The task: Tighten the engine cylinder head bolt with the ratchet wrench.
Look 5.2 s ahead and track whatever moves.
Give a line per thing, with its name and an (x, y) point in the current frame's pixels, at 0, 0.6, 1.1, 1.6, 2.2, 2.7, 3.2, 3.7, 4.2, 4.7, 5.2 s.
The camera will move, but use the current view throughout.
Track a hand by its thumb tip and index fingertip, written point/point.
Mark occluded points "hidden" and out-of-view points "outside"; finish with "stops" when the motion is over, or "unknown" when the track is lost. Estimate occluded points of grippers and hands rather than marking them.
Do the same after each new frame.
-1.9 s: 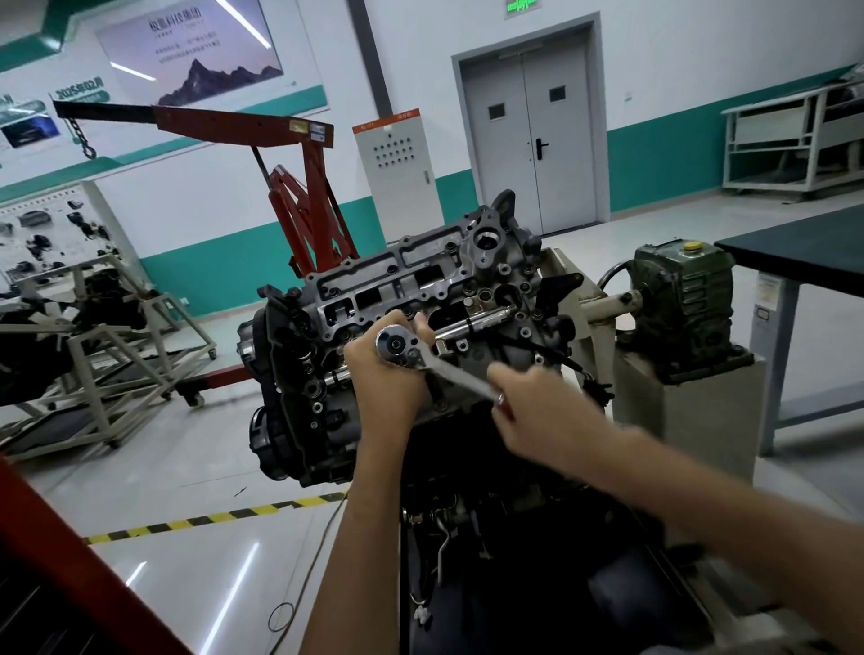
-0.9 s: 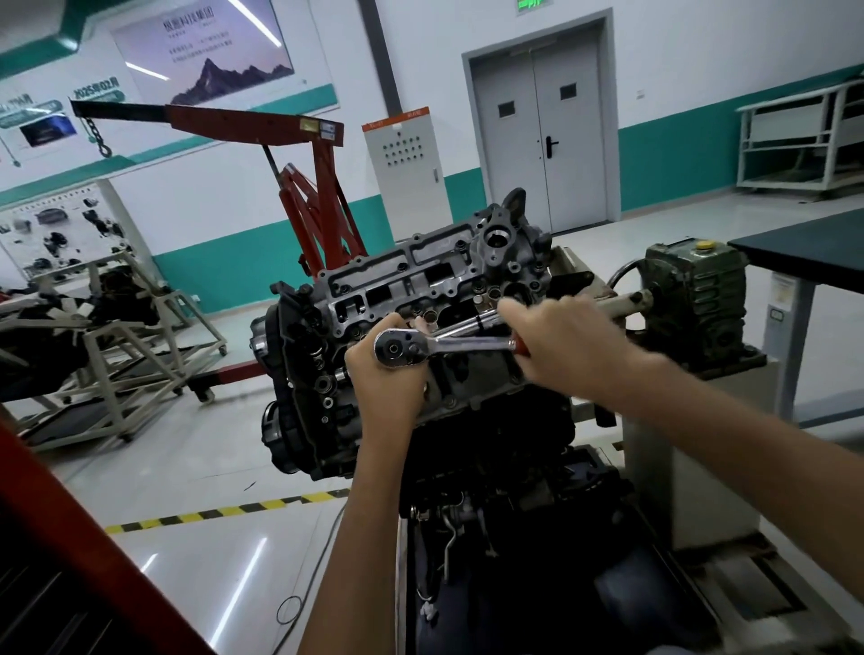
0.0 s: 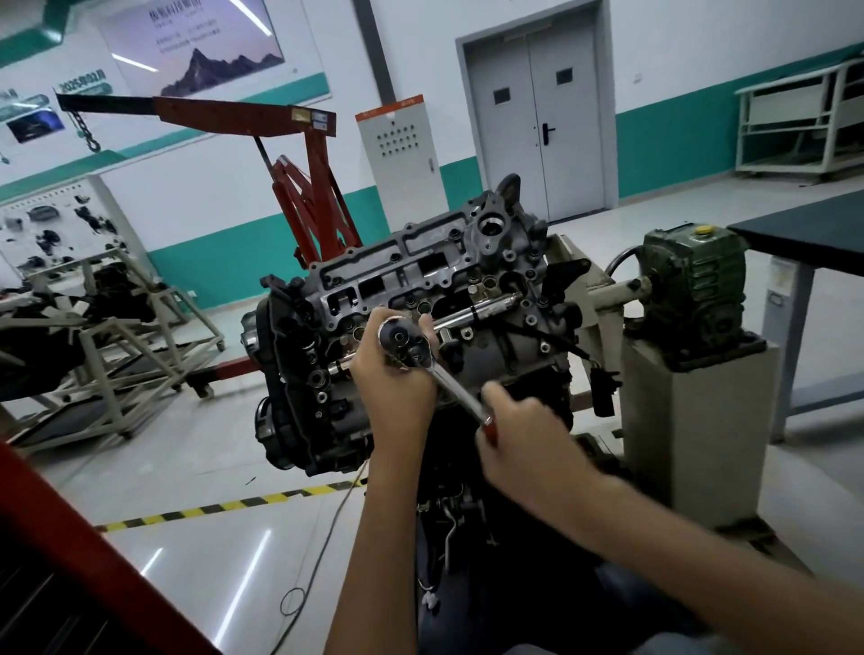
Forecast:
chrome ratchet wrench with red handle: (455, 388) (468, 338) (460, 370) (452, 398) (462, 377) (474, 330) (456, 380) (450, 404) (476, 349) (481, 354) (447, 401)
left hand: (424, 313)/(416, 337) (423, 315)/(409, 349) (419, 312)/(405, 355) (432, 304)/(417, 344) (430, 312)/(420, 340) (425, 311)/(406, 354) (422, 305)/(405, 354) (427, 309)/(421, 340) (427, 314)/(418, 347) (437, 315)/(434, 351) (431, 305)/(421, 345)
right hand: (474, 429)/(484, 421) (521, 344)/(520, 334) (504, 389)/(506, 379) (470, 444)/(480, 443) (492, 409)/(498, 400) (533, 317)/(527, 305) (502, 389)/(505, 377) (469, 445)/(478, 442) (523, 357)/(523, 345) (526, 360)/(527, 348) (464, 450)/(476, 450)

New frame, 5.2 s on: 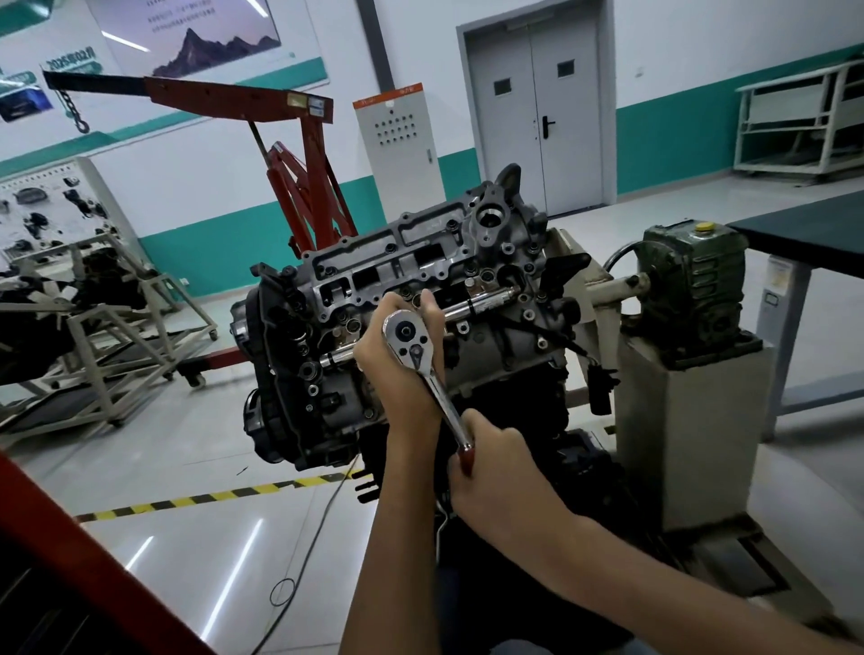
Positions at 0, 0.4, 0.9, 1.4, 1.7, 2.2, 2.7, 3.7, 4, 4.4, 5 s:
chrome ratchet wrench with red handle: (441, 397) (470, 336) (453, 368) (442, 402) (481, 335) (449, 400) (468, 370) (456, 382) (477, 321) (455, 387) (450, 391)
right hand: (458, 447)/(470, 448) (522, 342)/(522, 332) (499, 390)/(502, 379) (454, 456)/(466, 457) (536, 333)/(529, 324) (464, 448)/(475, 448) (503, 396)/(508, 388) (485, 417)/(490, 409) (530, 320)/(525, 311) (484, 423)/(492, 420) (461, 447)/(468, 448)

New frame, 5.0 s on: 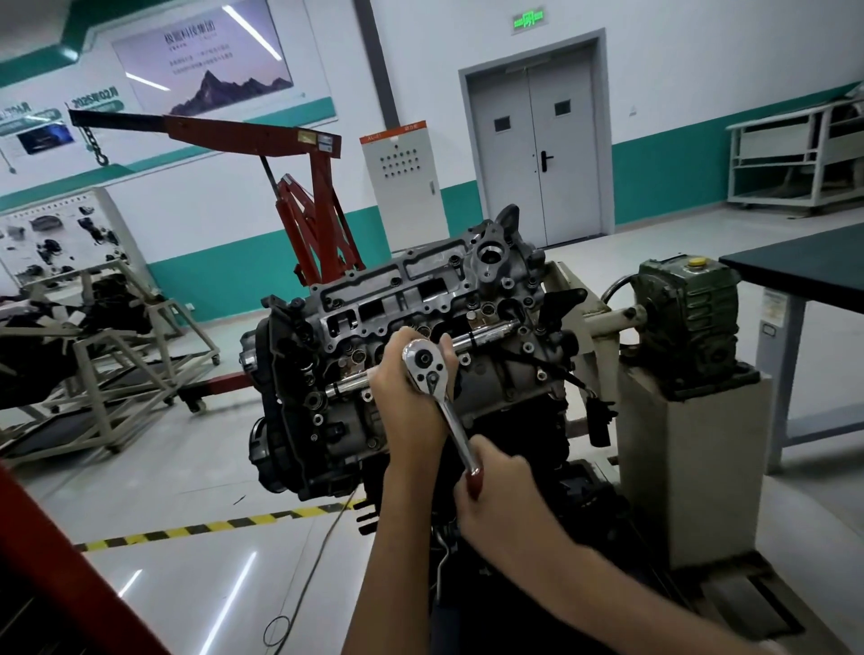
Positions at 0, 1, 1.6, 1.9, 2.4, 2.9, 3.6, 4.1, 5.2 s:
chrome ratchet wrench with red handle: (452, 423) (460, 396) (440, 439) (477, 360) (470, 417) (454, 430) (450, 420) (464, 366) (460, 423)
left hand: (443, 332)/(428, 367) (426, 346)/(421, 373) (425, 339)/(420, 377) (433, 333)/(418, 382) (436, 323)/(427, 378) (427, 324)/(423, 376) (412, 323)/(410, 375) (417, 330)/(404, 379) (430, 322)/(431, 369)
right hand: (463, 478)/(470, 479) (508, 407)/(508, 400) (459, 481)/(473, 479) (525, 354)/(532, 351) (497, 433)/(512, 438) (466, 467)/(484, 476) (472, 455)/(486, 457) (520, 359)/(525, 352) (484, 450)/(500, 455)

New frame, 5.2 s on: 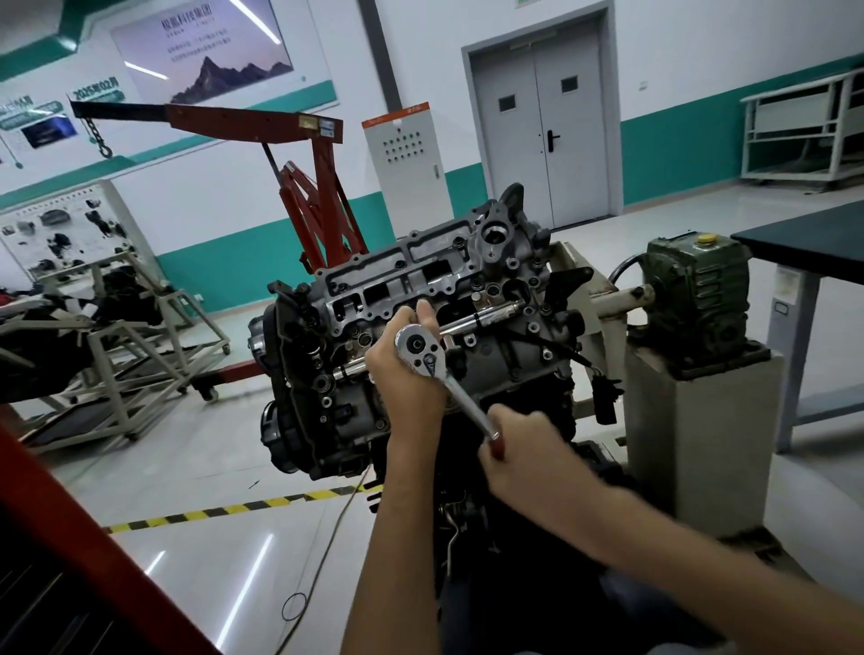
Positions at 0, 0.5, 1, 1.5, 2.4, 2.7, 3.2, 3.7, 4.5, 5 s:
chrome ratchet wrench with red handle: (464, 401) (462, 399) (477, 337) (463, 392) (479, 352) (464, 393) (484, 340) (468, 401) (472, 376) (456, 411)
left hand: (433, 302)/(434, 348) (434, 311)/(426, 344) (429, 327)/(415, 353) (431, 323)/(422, 356) (433, 326)/(427, 357) (432, 323)/(424, 350) (431, 325)/(421, 358) (440, 320)/(444, 350) (431, 345)/(433, 358) (446, 320)/(433, 350)
right hand: (489, 428)/(505, 432) (481, 435)/(492, 440) (523, 339)/(529, 339) (490, 427)/(503, 429) (525, 351)/(527, 348) (486, 427)/(497, 430) (528, 341)/(533, 335) (487, 437)/(502, 442) (512, 399)/(519, 395) (463, 462)/(473, 469)

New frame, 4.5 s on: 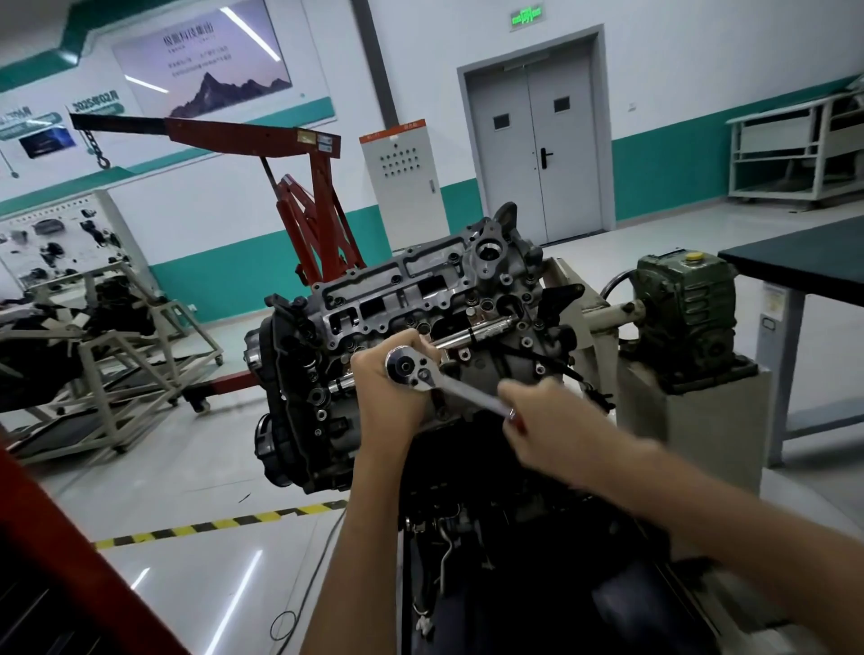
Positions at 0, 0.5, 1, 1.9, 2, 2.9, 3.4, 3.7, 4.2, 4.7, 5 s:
chrome ratchet wrench with red handle: (467, 392) (452, 426) (472, 374) (467, 415) (454, 431) (468, 415) (467, 425) (467, 402) (448, 427) (463, 382) (447, 425)
left hand: (427, 361)/(429, 374) (442, 336)/(429, 366) (425, 349)/(416, 374) (444, 338)/(433, 367) (447, 333)/(431, 371) (436, 359)/(428, 380) (450, 334)/(438, 368) (435, 342)/(422, 377) (436, 327)/(426, 366) (423, 339)/(417, 371) (431, 337)/(428, 363)
right hand: (506, 415)/(514, 410) (458, 477)/(468, 485) (519, 381)/(523, 374) (481, 461)/(488, 467) (456, 488)/(463, 497) (502, 430)/(507, 429) (480, 473)/(486, 483) (507, 412)/(513, 409) (460, 478)/(473, 485) (505, 400)/(509, 397) (465, 472)/(476, 478)

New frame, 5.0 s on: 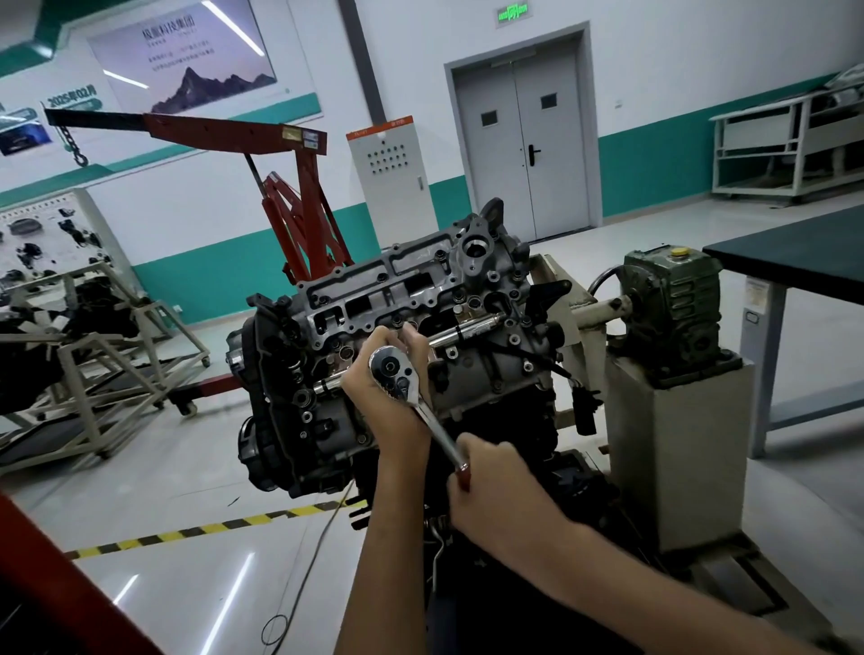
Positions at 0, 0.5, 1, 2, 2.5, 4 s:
chrome ratchet wrench with red handle: (433, 424) (459, 393) (464, 361) (450, 408) (455, 352) (455, 355)
left hand: (416, 335)/(413, 361) (424, 348)/(415, 364) (415, 354)/(416, 371) (416, 333)/(407, 367) (404, 330)/(390, 371) (412, 335)/(396, 373)
right hand: (452, 472)/(463, 478) (485, 424)/(490, 424) (508, 358)/(507, 355) (472, 443)/(481, 443) (502, 350)/(503, 345) (504, 346)/(506, 341)

